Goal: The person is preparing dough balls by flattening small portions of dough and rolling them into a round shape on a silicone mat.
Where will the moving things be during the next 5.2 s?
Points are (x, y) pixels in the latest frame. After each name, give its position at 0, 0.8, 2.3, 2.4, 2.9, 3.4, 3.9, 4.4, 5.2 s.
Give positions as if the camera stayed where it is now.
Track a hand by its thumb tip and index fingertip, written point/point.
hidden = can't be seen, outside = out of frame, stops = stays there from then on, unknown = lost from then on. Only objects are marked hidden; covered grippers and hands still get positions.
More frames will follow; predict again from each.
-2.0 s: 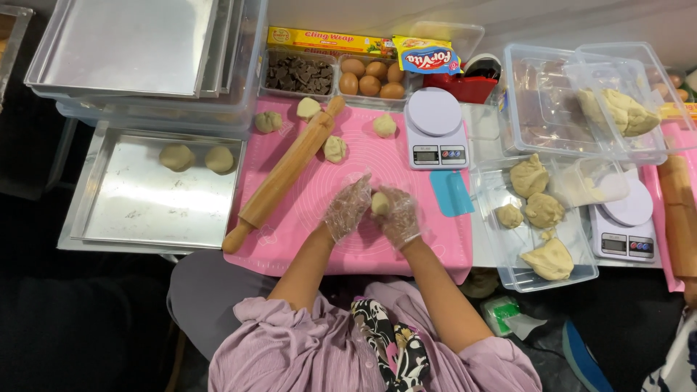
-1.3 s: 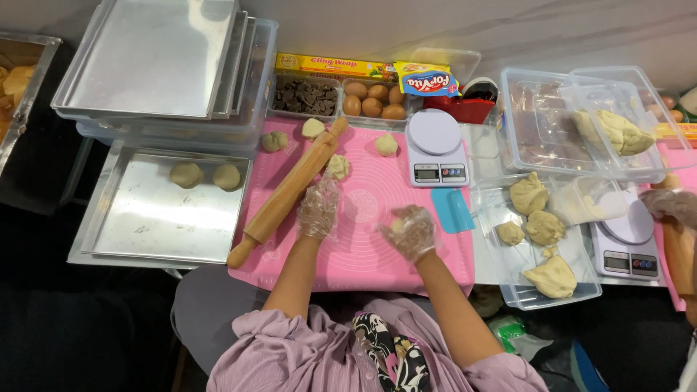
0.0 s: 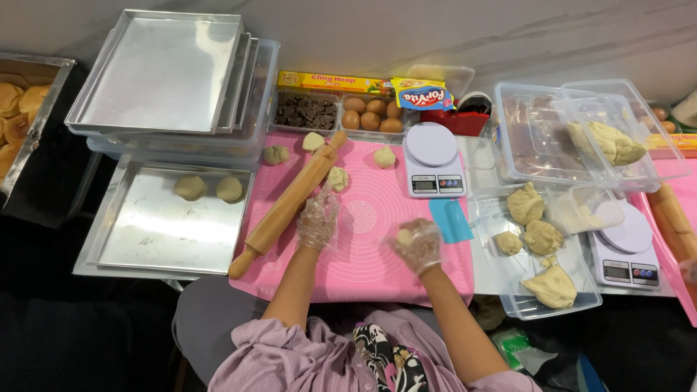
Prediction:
small round dough ball: (405, 236) (420, 235) (410, 230) (410, 231) (410, 236) (403, 242) (396, 247) (415, 228) (402, 241)
left hand: (336, 205)/(328, 185) (334, 206)/(328, 188) (335, 209)/(333, 193) (335, 209)/(334, 193) (335, 210)/(334, 195) stops
right hand: (386, 237)/(398, 223) (395, 229)/(413, 223) (387, 234)/(400, 223) (378, 249)/(381, 234) (387, 242)/(399, 227) (380, 235)/(389, 219) (382, 245)/(389, 240) (388, 228)/(401, 216) (383, 236)/(388, 224)

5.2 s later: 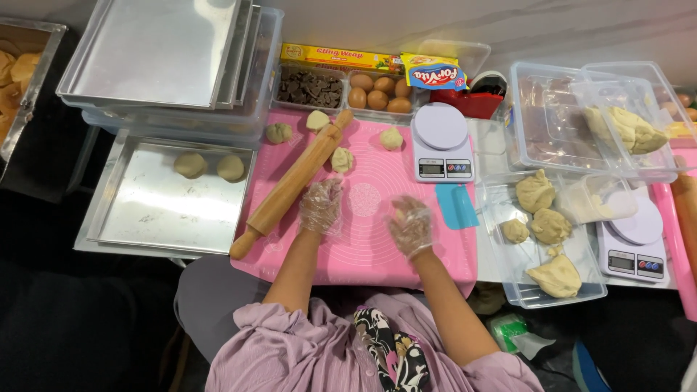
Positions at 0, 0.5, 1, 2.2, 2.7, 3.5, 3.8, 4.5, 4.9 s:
small round dough ball: (405, 227) (396, 235) (410, 216) (394, 210) (392, 207) (385, 212) (380, 207) (370, 209) (369, 216)
left hand: (336, 195)/(337, 182) (336, 194)/(336, 182) (338, 195)/(339, 181) (376, 216)/(382, 190) (357, 187)/(363, 171) (354, 191)/(364, 187) (364, 192)/(374, 189) (355, 188)/(379, 197) (360, 189)/(374, 199)
right hand: (386, 221)/(392, 209) (380, 237)/(389, 219) (387, 218)/(401, 207) (375, 236)/(409, 204) (378, 223)/(408, 192) (380, 226)/(385, 195) (366, 223)/(383, 187) (361, 233)/(376, 186) (365, 242)/(368, 199)

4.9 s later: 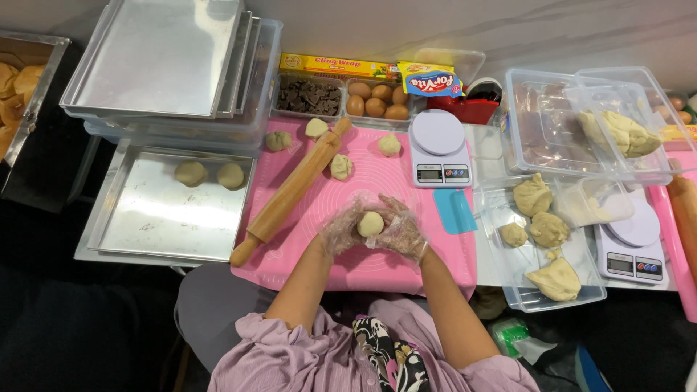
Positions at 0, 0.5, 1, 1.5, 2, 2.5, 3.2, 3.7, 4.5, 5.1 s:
small round dough ball: (370, 224) (371, 210) (374, 215) (377, 212) (373, 209) (381, 212) (378, 217) stops
blue plastic dough scraper: (454, 211) (454, 211) (454, 211) (454, 211) (454, 211) (454, 211) (454, 211) (454, 211) (440, 211) (391, 215)
left hand: (361, 198)/(375, 207) (355, 198)/(368, 191) (368, 196)/(379, 188) (367, 201)/(379, 197) (350, 198)/(373, 191) (336, 194)/(382, 191) (366, 209)/(372, 205) (379, 233)/(376, 209) (372, 227)/(370, 207) (372, 227)/(370, 213)
right hand: (367, 250)/(370, 207) (361, 228)/(378, 198) (364, 232)/(377, 202) (374, 225)/(381, 200) (398, 218)/(388, 206) (361, 224)/(377, 194) (381, 236)/(390, 203) (384, 229)/(383, 212) (430, 222)/(453, 213) (392, 224)/(403, 211)

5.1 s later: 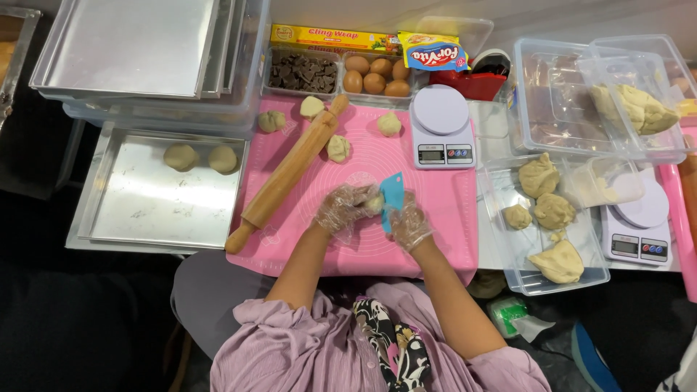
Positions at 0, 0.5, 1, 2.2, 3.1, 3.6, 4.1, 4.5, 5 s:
left hand: (372, 212)/(370, 197) (376, 218)/(373, 189) (348, 198)/(358, 177) (324, 198)/(329, 170) (320, 203)/(326, 176) (330, 203)/(334, 177) (333, 206)/(330, 183) (332, 198)/(340, 171) (318, 192)/(349, 162)
right hand: (392, 209)/(404, 195) (395, 208)/(407, 196) (385, 212)/(404, 197) (389, 210)/(409, 197) (390, 207)/(407, 190) (390, 209)/(413, 195) (388, 210)/(402, 191) (390, 219)/(395, 208) (393, 216)/(395, 205)

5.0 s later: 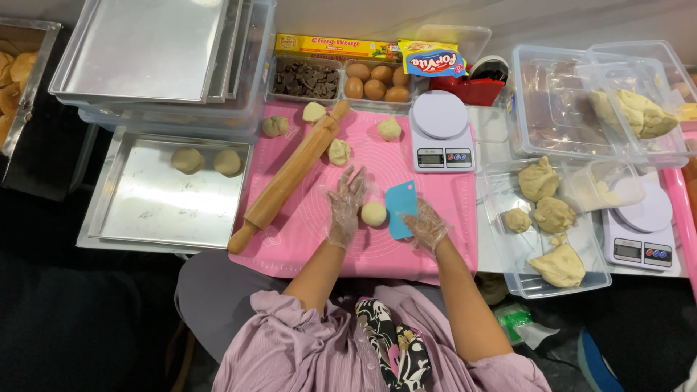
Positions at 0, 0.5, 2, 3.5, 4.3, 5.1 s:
small round dough ball: (374, 213) (374, 213) (388, 200) stops
blue plastic dough scraper: (402, 209) (445, 204) stops
left hand: (322, 194)/(353, 165) (290, 185)/(332, 160) (334, 194)/(361, 174) (364, 198)/(372, 179) (381, 207)/(390, 178) (379, 205)/(363, 168)
right hand: (395, 218)/(398, 207) (426, 210)/(455, 188) (371, 231)/(379, 195) (378, 224)/(396, 186) (379, 238)/(397, 200) (374, 216)/(387, 179)

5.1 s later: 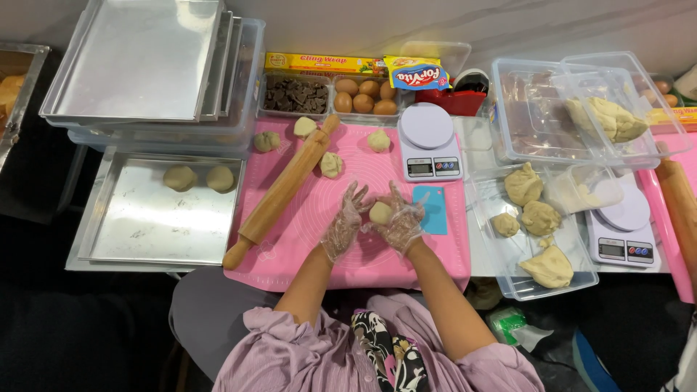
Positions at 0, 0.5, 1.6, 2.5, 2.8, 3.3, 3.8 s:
small round dough ball: (380, 213) (382, 211) (389, 214) hidden hidden (392, 233) (403, 216)
left hand: (370, 216)/(353, 180) (375, 221)/(372, 196) (335, 192)/(335, 175) (340, 187)/(334, 183) (339, 186)/(333, 183) (336, 192)/(332, 187) (336, 194)/(333, 186)
right hand: (365, 227)/(377, 190) (376, 227)/(394, 189) (370, 217)/(378, 212) (365, 223)/(379, 214) (366, 222)/(369, 200) (372, 234)/(381, 222) (376, 217)/(390, 207)

